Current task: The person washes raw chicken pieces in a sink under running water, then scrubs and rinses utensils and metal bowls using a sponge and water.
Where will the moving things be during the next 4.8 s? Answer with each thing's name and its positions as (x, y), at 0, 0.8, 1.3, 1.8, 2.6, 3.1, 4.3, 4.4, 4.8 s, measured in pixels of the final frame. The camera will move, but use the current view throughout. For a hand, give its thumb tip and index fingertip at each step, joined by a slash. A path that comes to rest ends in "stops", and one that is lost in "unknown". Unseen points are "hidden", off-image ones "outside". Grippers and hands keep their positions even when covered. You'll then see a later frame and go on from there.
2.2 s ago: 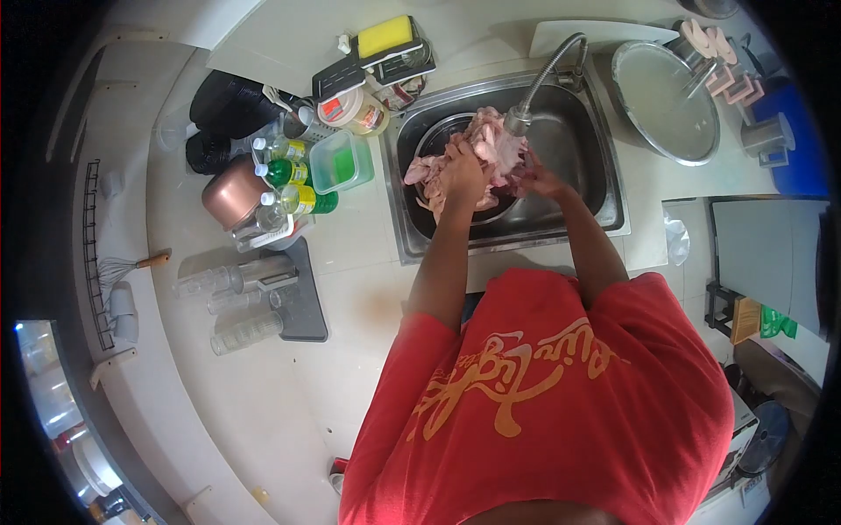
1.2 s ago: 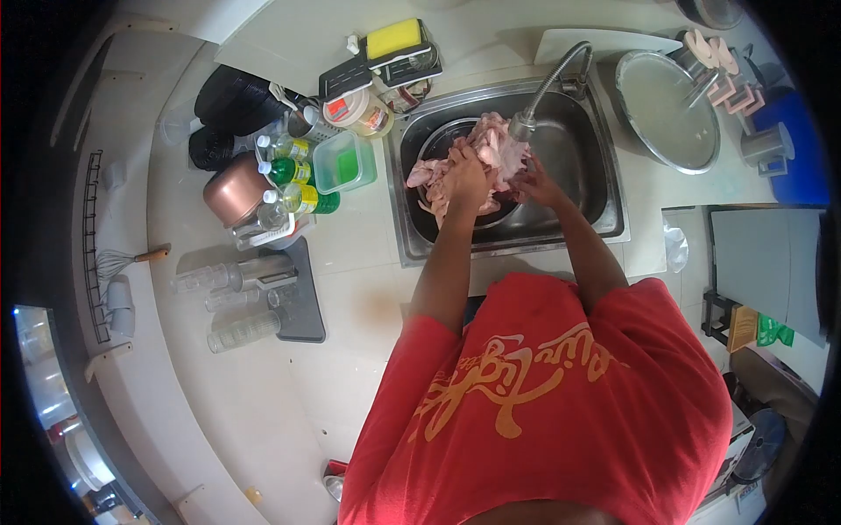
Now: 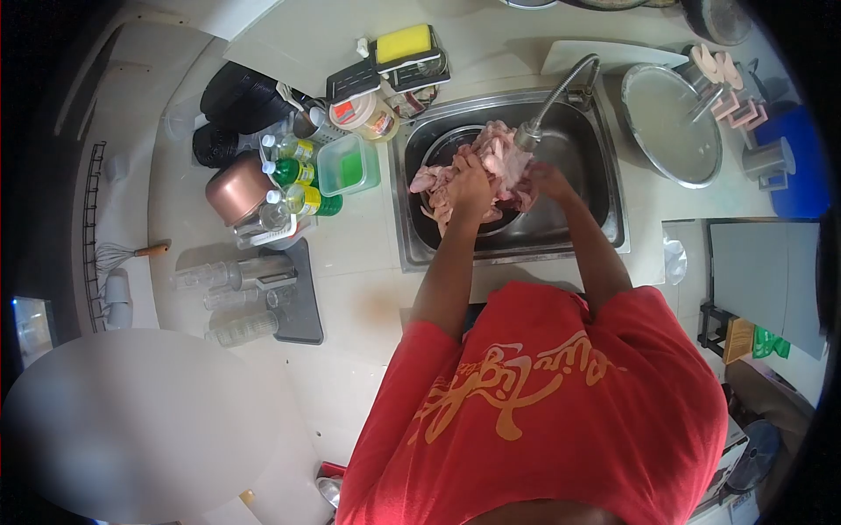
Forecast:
metal bowl of raw chicken pieces: (473, 179) (463, 183) (435, 190) (468, 182) (473, 185) (451, 182) (300, 287) (298, 281) (323, 288)
left hand: (497, 181)/(466, 149) (497, 181)/(468, 155) (410, 194)/(416, 201) (425, 202)/(431, 209) (434, 202)/(439, 211) (397, 203)/(404, 210) (306, 334)/(316, 334) (305, 335)/(314, 333) (335, 326)/(340, 321)
right hand: (527, 174)/(527, 169) (554, 81)/(553, 81) (572, 118)/(565, 117) (510, 152)/(516, 153) (523, 167)/(522, 165) (526, 184)/(526, 182) (352, 249)/(363, 247) (344, 248)/(356, 244) (369, 238)/(377, 235)

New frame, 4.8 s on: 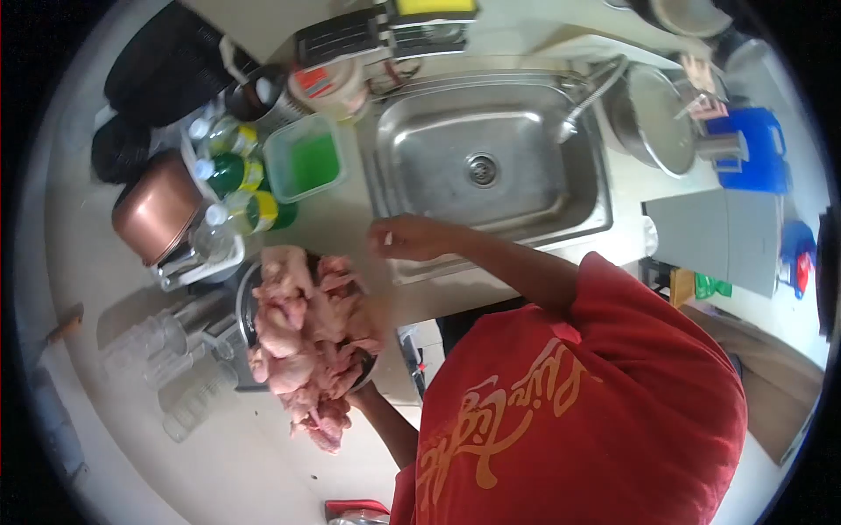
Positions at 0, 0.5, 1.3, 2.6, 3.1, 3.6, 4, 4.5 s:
steel mixing bowl with white residue: (654, 121) (654, 121) (657, 130) (541, 175) (463, 177) (463, 176) (464, 178) (471, 175)
metal tongs: (688, 108) (688, 108) (688, 108) (688, 108) (688, 108) (688, 108) (499, 175) (511, 193)
left hand: (320, 368)/(324, 360) (478, 287)/(485, 292) (639, 143)/(632, 139) (503, 208)/(500, 194) (423, 211)/(416, 202) (418, 214)/(412, 207) (424, 214)/(422, 219) (432, 211)/(429, 217)
right hand: (378, 257)/(381, 251) (701, 124)/(703, 125) (691, 146)/(690, 150) (592, 182)/(596, 186) (519, 177)/(521, 182) (525, 171)/(525, 169) (510, 161)/(509, 157) (531, 204)/(531, 204)

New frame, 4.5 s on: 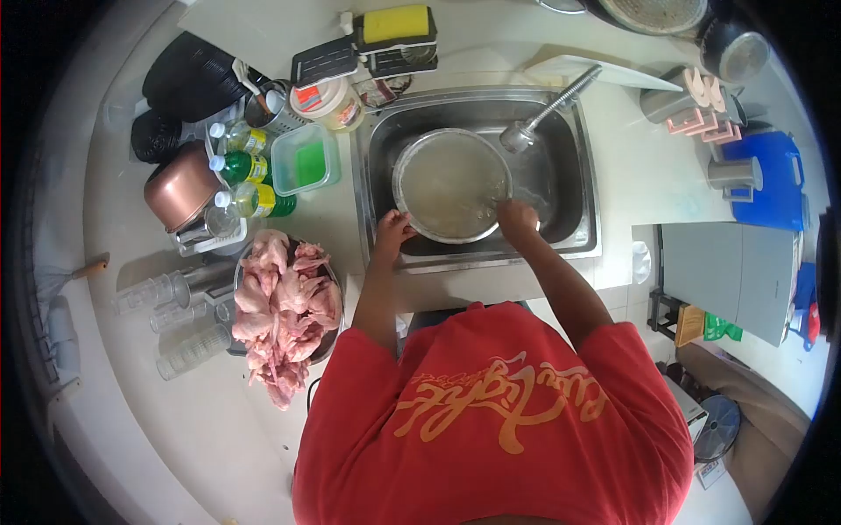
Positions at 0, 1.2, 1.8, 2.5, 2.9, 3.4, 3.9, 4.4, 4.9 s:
steel mixing bowl with white residue: (452, 185) (477, 180) (437, 200) (438, 200) (436, 199) (437, 200) (433, 198) (425, 188) (391, 138)
metal tongs: (495, 206) (493, 219) (469, 213) (456, 231) (444, 220) (447, 213) (454, 202) (487, 204) (496, 179)
left hand: (410, 215)/(406, 220) (446, 196)/(442, 201) (411, 213)/(402, 221) (410, 217)/(404, 222) (412, 218)/(403, 223) (415, 220)/(410, 226) (407, 221)/(397, 227) (402, 206)/(393, 216) (378, 204)/(368, 217)
right hand: (504, 217)/(506, 217) (525, 232)/(525, 231) (490, 225)/(491, 226) (496, 236)/(496, 236) (475, 232)/(478, 231) (466, 227)/(466, 229) (472, 219)/(471, 219) (522, 239)/(522, 232) (539, 222)/(539, 210)

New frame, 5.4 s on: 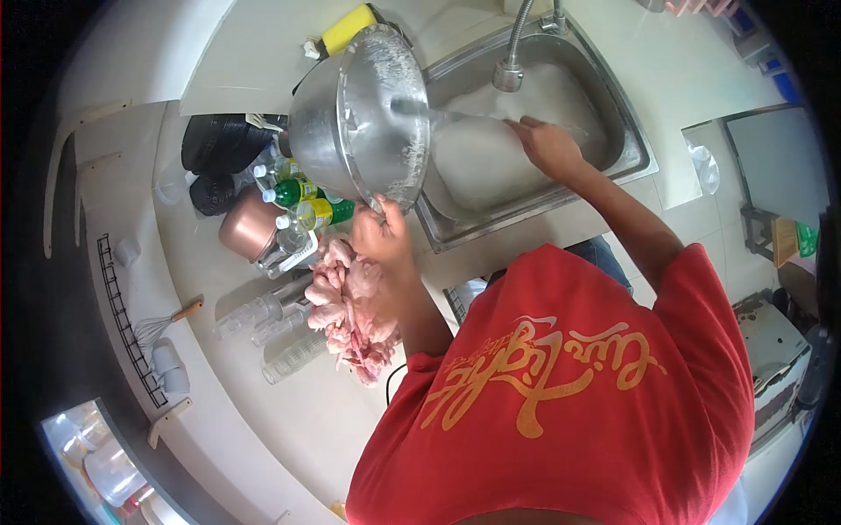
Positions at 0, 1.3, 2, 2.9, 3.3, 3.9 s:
steel mixing bowl with white residue: (364, 123) (361, 136) (365, 144) (350, 149) (354, 152) (377, 148)
metal tongs: (460, 117) (480, 166) (490, 148) (482, 178) (489, 172) (493, 195)
left hand: (378, 195)/(378, 215) (376, 198)/(378, 213) (375, 202)/(376, 217) (364, 212)/(366, 226) (365, 211)/(368, 224) (381, 199)/(383, 213)
right hand: (518, 141)/(507, 124) (542, 178)/(526, 162) (546, 166)/(536, 151) (541, 199)/(524, 183) (548, 197)/(532, 180) (551, 210)/(535, 197)

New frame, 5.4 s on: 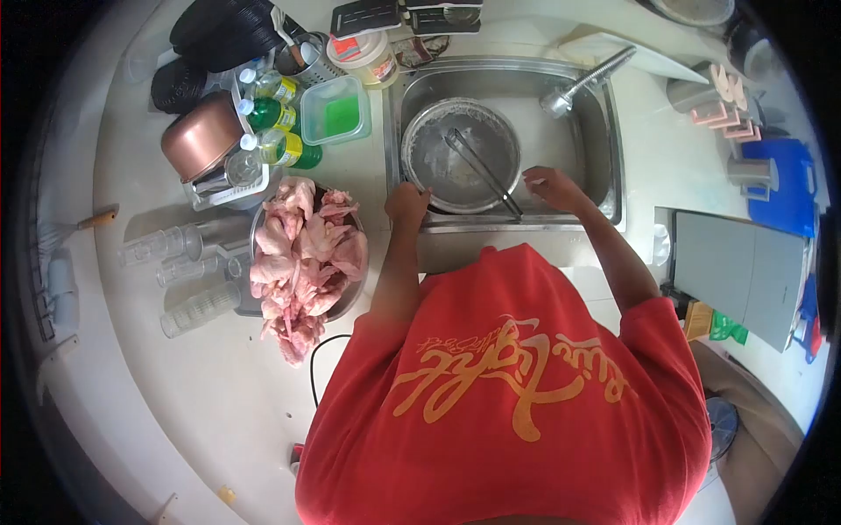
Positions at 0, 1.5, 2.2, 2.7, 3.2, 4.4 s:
metal tongs: (484, 172) (484, 172) (484, 172) (484, 172) (485, 171) (506, 184)
yellow and green sponge: hidden (338, 121) (354, 95) (438, 93) (501, 150) (510, 127)
left hand: (430, 190)/(414, 197) (418, 206)/(393, 189) (422, 207)/(398, 186) (422, 205)/(401, 187) (481, 172)/(467, 177) (513, 186)/(510, 193)
right hand: (529, 184)/(525, 176) (341, 122)/(337, 119) (366, 89)/(359, 61) (444, 57)/(429, 77) (495, 128)/(490, 136) (509, 157)/(507, 149)

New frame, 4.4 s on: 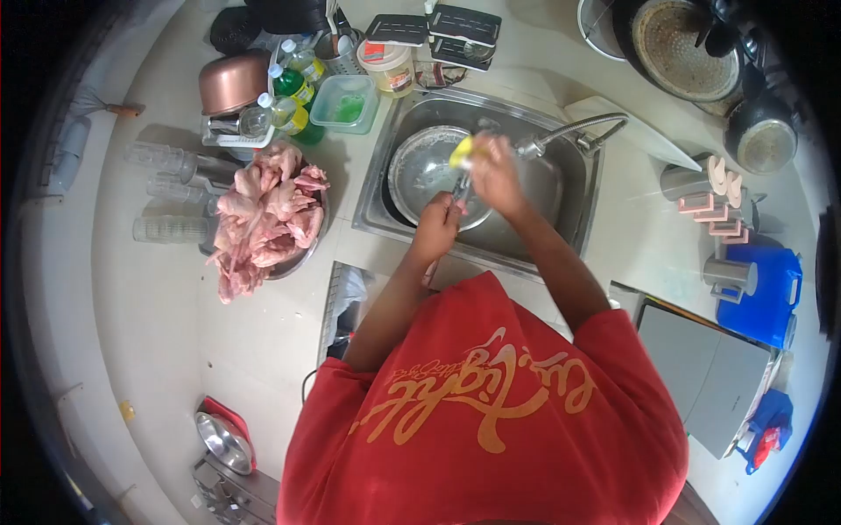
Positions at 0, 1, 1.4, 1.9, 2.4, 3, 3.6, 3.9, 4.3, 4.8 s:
metal tongs: (456, 203) (455, 171) (465, 182) (521, 263) (576, 270) (582, 271) (586, 265) (577, 262) (567, 252) (566, 252)
yellow and green sponge: (470, 151) (483, 142) (496, 142) (549, 235) (602, 262) (604, 270) (620, 283) (582, 278) (575, 270) (610, 250)
left hand: (462, 207)/(459, 214) (452, 201)/(443, 203) (458, 208)/(449, 215) (525, 275)/(523, 262) (567, 277)/(576, 263) (565, 279)/(574, 266) (568, 276)/(567, 264) (563, 274)/(559, 262) (552, 269)/(550, 256) (558, 267)/(554, 258)
right hand: (465, 180)/(464, 171) (476, 134)/(474, 135) (493, 134)/(490, 131) (538, 248)/(550, 227) (592, 269)/(602, 257) (593, 281)/(604, 268) (610, 284)/(623, 280) (576, 281)/(578, 268) (567, 271)/(573, 262) (594, 258)/(604, 247)

